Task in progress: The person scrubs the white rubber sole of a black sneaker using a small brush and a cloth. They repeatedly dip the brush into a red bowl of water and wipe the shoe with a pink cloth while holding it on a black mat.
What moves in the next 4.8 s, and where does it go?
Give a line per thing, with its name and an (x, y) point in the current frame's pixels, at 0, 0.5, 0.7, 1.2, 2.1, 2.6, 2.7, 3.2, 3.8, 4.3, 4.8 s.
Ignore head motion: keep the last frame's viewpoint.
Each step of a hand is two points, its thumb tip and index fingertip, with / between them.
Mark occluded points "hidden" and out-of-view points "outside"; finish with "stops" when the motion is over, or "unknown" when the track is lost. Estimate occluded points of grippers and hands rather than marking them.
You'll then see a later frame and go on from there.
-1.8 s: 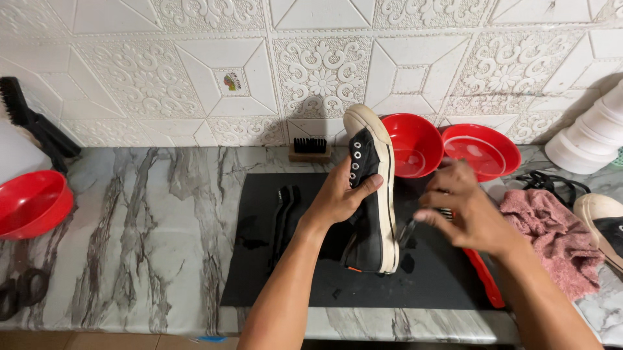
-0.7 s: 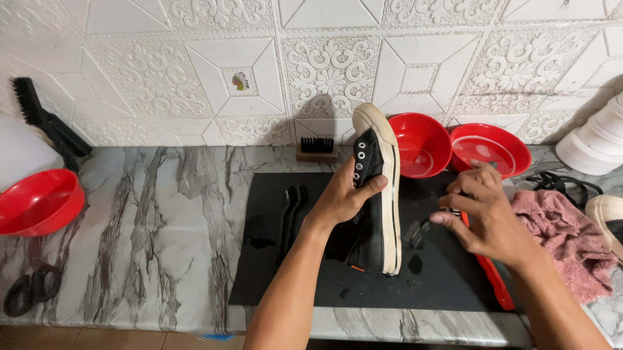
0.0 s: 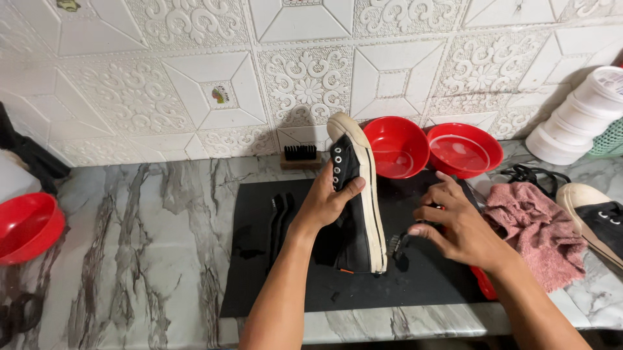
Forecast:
small black brush with pale bristles: (422, 223) (419, 235) (414, 237) (417, 211) (397, 222) (416, 230) (423, 234) (415, 253) (400, 236) (437, 253) (430, 238)
pink cloth: (537, 231) (537, 231) (537, 231) (537, 231) (537, 231) (537, 231) (537, 231) (537, 231) (537, 231) (537, 231) (554, 238)
right hand: (409, 233)/(413, 221) (411, 249)/(414, 235) (405, 253)/(406, 237) (404, 234)/(408, 217) (383, 255)/(400, 240) (398, 250)/(409, 227) (413, 243)/(428, 228) (432, 284)/(418, 243) (414, 277)/(401, 226) (441, 271)/(439, 237) (479, 224)/(486, 205)

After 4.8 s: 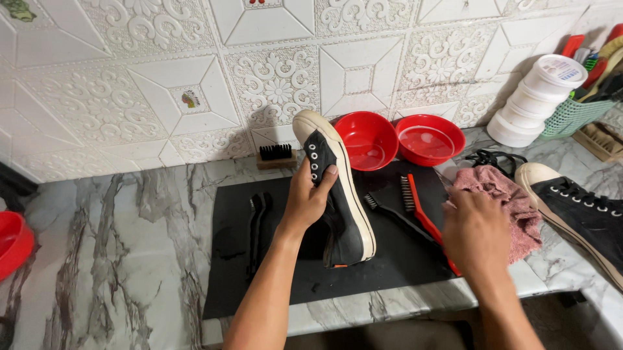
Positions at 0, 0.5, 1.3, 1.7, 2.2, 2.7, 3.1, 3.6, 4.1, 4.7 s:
black sneaker with white sole, no laces: (338, 191) (342, 191) (337, 185) (336, 189) (335, 188) (315, 183) (183, 216) (149, 272) (250, 221) (314, 198)
pink cloth: (501, 209) (512, 199) (352, 234) (396, 284) (493, 214) (467, 196) (478, 221) stops
small black brush with black bristles: (260, 228) (260, 228) (260, 228) (260, 228) (260, 228) (260, 228) (260, 228) (251, 239) (369, 167) (457, 160)
left hand: (334, 167)/(331, 149) (340, 169)/(335, 144) (337, 171)/(337, 151) (334, 170)/(333, 150) (333, 170)/(331, 151) (308, 157)/(307, 137) (170, 183)/(165, 176) (129, 240)/(128, 234) (237, 189)/(236, 184) (305, 172)/(305, 159)
right hand: (446, 207)/(452, 188) (508, 179)/(511, 176) (362, 262)/(343, 245) (402, 266)/(402, 271) (490, 192)/(512, 189) (445, 186)/(459, 172) (282, 228)/(287, 230) (257, 221)/(272, 232) (370, 166)/(367, 163) (456, 159)/(456, 160)

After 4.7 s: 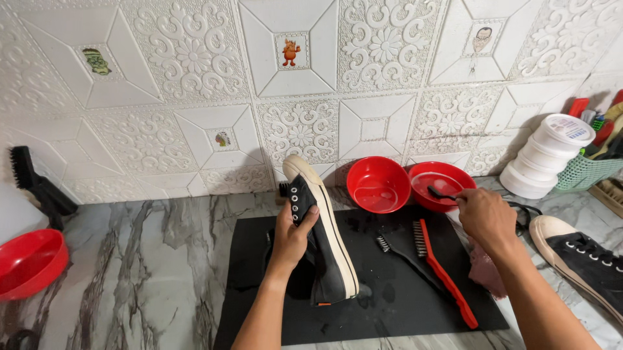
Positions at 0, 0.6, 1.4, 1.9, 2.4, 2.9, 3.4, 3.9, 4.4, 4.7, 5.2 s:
small black brush with black bristles: (458, 199) (431, 186) (387, 197) (363, 250) (369, 274) (365, 290) (362, 264) (358, 262) (362, 289) (361, 270) (361, 296)
right hand: (458, 198)/(459, 198) (436, 192)/(434, 186) (396, 202)/(392, 196) (379, 263)/(372, 245) (395, 299)/(379, 265) (406, 311)/(383, 278) (394, 298)/(374, 256) (386, 294)/(370, 255) (403, 319)/(378, 284) (389, 298)/(375, 264) (399, 315)/(375, 292)

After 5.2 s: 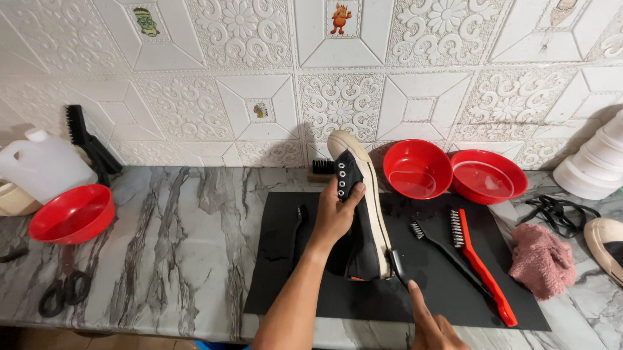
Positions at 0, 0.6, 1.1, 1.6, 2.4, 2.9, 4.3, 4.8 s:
black sneaker with white sole, no laces: (364, 206) (374, 204) (368, 206) (369, 205) (372, 208) (368, 207) (375, 234) (373, 232)
small black brush with black bristles: (408, 285) (407, 244) (401, 225) (396, 226) (401, 225) (407, 273) (439, 235) (423, 239)
left hand: (362, 186)/(359, 176) (374, 193)/(369, 180) (368, 191)/(364, 184) (367, 189)/(368, 176) (370, 192)/(371, 180) (365, 190)/(366, 177) (387, 208)/(391, 194) (383, 211)/(378, 214)
right hand: (435, 311)/(412, 284) (418, 276)/(411, 241) (412, 256)/(404, 221) (405, 259)/(400, 227) (409, 258)/(404, 226) (434, 303)/(412, 272) (434, 236)/(435, 226) (408, 256)/(412, 245)

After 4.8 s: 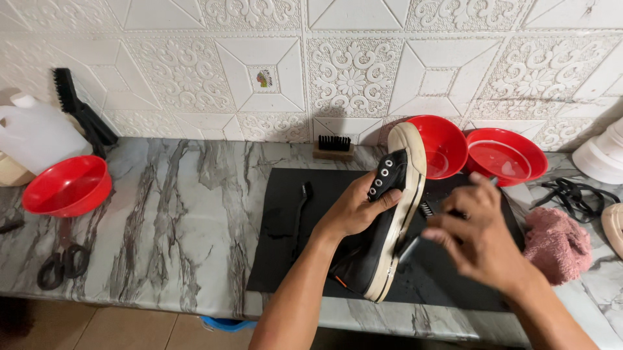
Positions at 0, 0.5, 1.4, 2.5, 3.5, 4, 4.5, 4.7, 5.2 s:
small black brush with black bristles: (441, 223) (432, 235) (441, 213) (440, 239) (411, 280) (445, 214) (474, 184) (453, 199) (460, 188)
left hand: (400, 193)/(392, 195) (400, 192)/(401, 185) (394, 188)/(391, 187) (400, 190)/(398, 187) (400, 189)/(396, 186) (404, 194)/(405, 188) (405, 196)/(394, 198) stops
right hand: (423, 240)/(428, 229) (415, 250)/(418, 243) (426, 221)/(431, 216) (423, 251)/(430, 250) (389, 298)/(400, 289) (426, 233)/(431, 223) (450, 202)/(466, 194) (435, 215)/(438, 206) (440, 211)/(448, 202)

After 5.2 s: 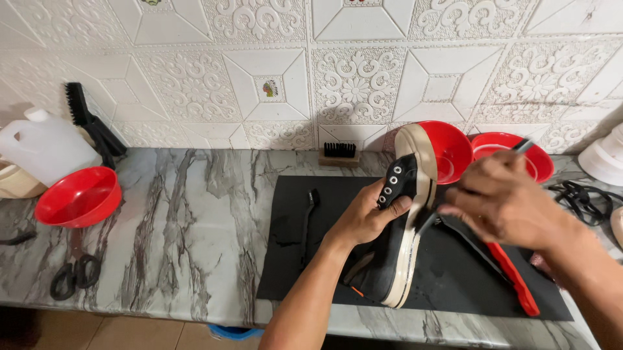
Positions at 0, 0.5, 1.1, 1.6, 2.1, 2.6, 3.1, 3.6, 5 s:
black sneaker with white sole, no laces: (399, 216) (398, 217) (397, 218) (396, 219) (394, 219) (395, 219) (394, 219) (391, 217) (386, 207)
small black brush with black bristles: (464, 192) (473, 182) (462, 185) (455, 188) (459, 182) (465, 176) (463, 210) (453, 218) (451, 229)
left hand: (410, 201)/(398, 205) (407, 201)/(394, 206) (403, 199)/(395, 205) (403, 197)/(387, 207) (400, 198)/(387, 205) (401, 198)/(401, 200) (402, 197)/(392, 203) (401, 194)/(393, 201) (388, 185)/(384, 189)
right hand: (445, 214)/(452, 205) (450, 199)/(462, 196) (437, 201)/(448, 193) (437, 202)/(440, 197) (434, 199)/(452, 196) (447, 185)/(453, 184) (442, 215)/(453, 218) (432, 229)/(448, 233) (451, 239)/(449, 220)

